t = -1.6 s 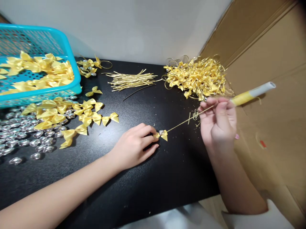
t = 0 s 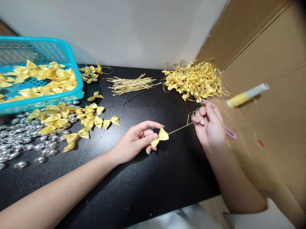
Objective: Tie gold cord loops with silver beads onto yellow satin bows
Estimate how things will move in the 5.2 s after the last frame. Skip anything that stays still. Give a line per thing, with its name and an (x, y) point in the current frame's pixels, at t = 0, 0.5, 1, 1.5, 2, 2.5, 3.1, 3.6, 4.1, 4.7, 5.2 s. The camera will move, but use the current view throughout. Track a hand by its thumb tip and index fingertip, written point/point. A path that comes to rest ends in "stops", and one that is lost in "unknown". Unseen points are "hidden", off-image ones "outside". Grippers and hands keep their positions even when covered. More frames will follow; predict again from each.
yellow satin bow with silver bead: (160, 138) (152, 125) (153, 125) (157, 126) (159, 131) stops
gold thread with needle: (181, 128) (174, 127) (172, 132) (167, 134) (162, 136) (161, 136) stops
left hand: (160, 134)/(162, 129) (152, 132)/(158, 128) (150, 125)/(153, 123) (156, 128)/(153, 124) (159, 134)/(154, 132) (158, 135)/(153, 136) (158, 135)/(153, 136) (158, 136)/(153, 136) (158, 135)/(153, 136) (157, 135)/(153, 136) (154, 136)/(154, 140)
right hand: (206, 102)/(205, 105) (199, 115)/(201, 114) (207, 126)/(208, 125) (179, 133)/(179, 135) (163, 139)/(175, 147) (162, 139)/(175, 147) (162, 139)/(174, 147) (163, 139)/(175, 147) (163, 140)/(174, 148) (163, 140)/(174, 147) (161, 140)/(172, 147)

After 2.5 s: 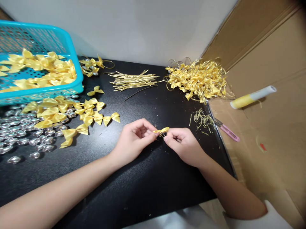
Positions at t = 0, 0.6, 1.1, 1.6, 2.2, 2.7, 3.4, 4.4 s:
gold thread with needle: (164, 135) (164, 135) (163, 135) (163, 135) (163, 135) (162, 136) hidden (159, 145)
left hand: (161, 134)/(155, 135) (160, 134)/(155, 135) (160, 135)/(155, 135) (160, 134)/(155, 135) (159, 134)/(155, 135) (156, 136)/(156, 139) stops
right hand: (165, 139)/(177, 148) (165, 139)/(177, 147) (165, 139)/(177, 147) (165, 140)/(177, 148) (165, 140)/(176, 147) (163, 139)/(174, 147) (162, 138)/(170, 147) (162, 136)/(164, 146)

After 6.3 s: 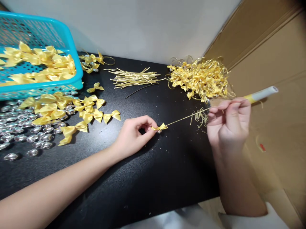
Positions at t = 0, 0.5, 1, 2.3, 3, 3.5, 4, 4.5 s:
yellow satin bow with silver bead: (160, 128) (160, 137) (156, 133) (163, 140) (166, 150) hidden hidden hidden
gold thread with needle: (187, 117) (182, 121) (177, 122) (182, 122) (179, 127) (162, 123) (152, 121) (153, 121)
left hand: (156, 130)/(156, 133) (160, 134)/(162, 138) (157, 126)/(162, 127) (165, 142)/(166, 137) (163, 153)/(168, 153) (158, 160)/(159, 159) (157, 154)/(163, 142) (161, 160)/(162, 150)
right hand: (233, 99)/(232, 104) (214, 100)/(214, 104) (198, 107)/(200, 109) (201, 105)/(205, 106) (199, 103)/(201, 107) (163, 98)/(162, 99) (150, 100)/(147, 100) (147, 99)/(154, 97)

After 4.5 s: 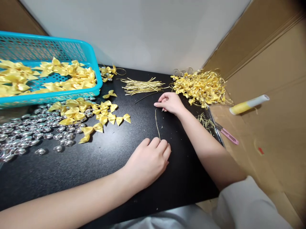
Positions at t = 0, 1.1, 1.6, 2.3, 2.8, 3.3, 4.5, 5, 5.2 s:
gold cord piece: (147, 95) (140, 98) (155, 106) (163, 122) (170, 115) (171, 118) (168, 135) stops
left hand: (167, 160)/(167, 151) (137, 102)/(135, 100) (149, 107)/(143, 111) (156, 118)/(156, 120) (161, 120)/(161, 123) (163, 122)/(163, 123) (166, 129)/(158, 132) stops
right hand: (153, 105)/(159, 103) (144, 92)/(145, 94) (164, 108)/(163, 108) (170, 129)/(172, 136) (168, 126)/(171, 125) (168, 127)/(172, 126) (170, 128)/(171, 130) stops

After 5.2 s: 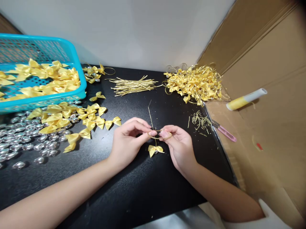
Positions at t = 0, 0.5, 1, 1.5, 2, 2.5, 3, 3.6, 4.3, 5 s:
yellow satin bow with silver bead: (155, 150) (155, 150) (155, 150) (155, 150) (155, 150) (155, 150) (156, 149) (159, 149) (158, 156) (156, 140)
gold cord piece: (160, 139) (158, 137) (159, 139) (162, 143) (160, 143) (155, 143) (160, 139) (163, 132) (166, 129) (166, 136)
left hand: (156, 132)/(151, 135) (157, 131)/(148, 134) (158, 134)/(151, 136) (158, 137)/(154, 133) (156, 134)/(155, 137) (154, 134)/(152, 138) (153, 149)/(148, 144) (156, 145)/(155, 142) (156, 155)/(155, 152) (157, 144)/(152, 143)
right hand: (161, 132)/(165, 134) (159, 133)/(162, 133) (160, 132)/(163, 132) (161, 131)/(164, 132) (159, 132)/(162, 134) (156, 136)/(158, 131) (162, 133)/(162, 138) (163, 130)/(163, 135) (165, 127)/(165, 130) (166, 133)/(165, 136)

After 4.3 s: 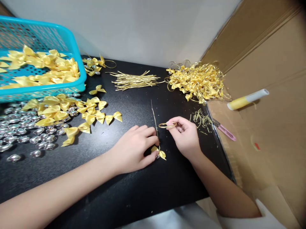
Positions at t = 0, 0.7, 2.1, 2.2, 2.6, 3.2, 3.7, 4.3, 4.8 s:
yellow satin bow with silver bead: (159, 153) (157, 136) (160, 131) stops
gold cord piece: (168, 125) (168, 133) (166, 141) (166, 141) (165, 142) (163, 144) (164, 144) stops
left hand: (157, 151)/(156, 149) (158, 141)/(153, 140) (156, 140)/(157, 139) (156, 140)/(158, 138) (157, 140)/(159, 139) (155, 139)/(158, 138) (156, 139)/(159, 139) stops
right hand: (166, 124)/(167, 127) (167, 130)/(167, 133) (163, 133)/(161, 138) (163, 133)/(161, 138) (162, 134)/(161, 139) (161, 136)/(157, 137) (161, 137)/(157, 139) (160, 137)/(157, 139) (162, 135)/(160, 138)

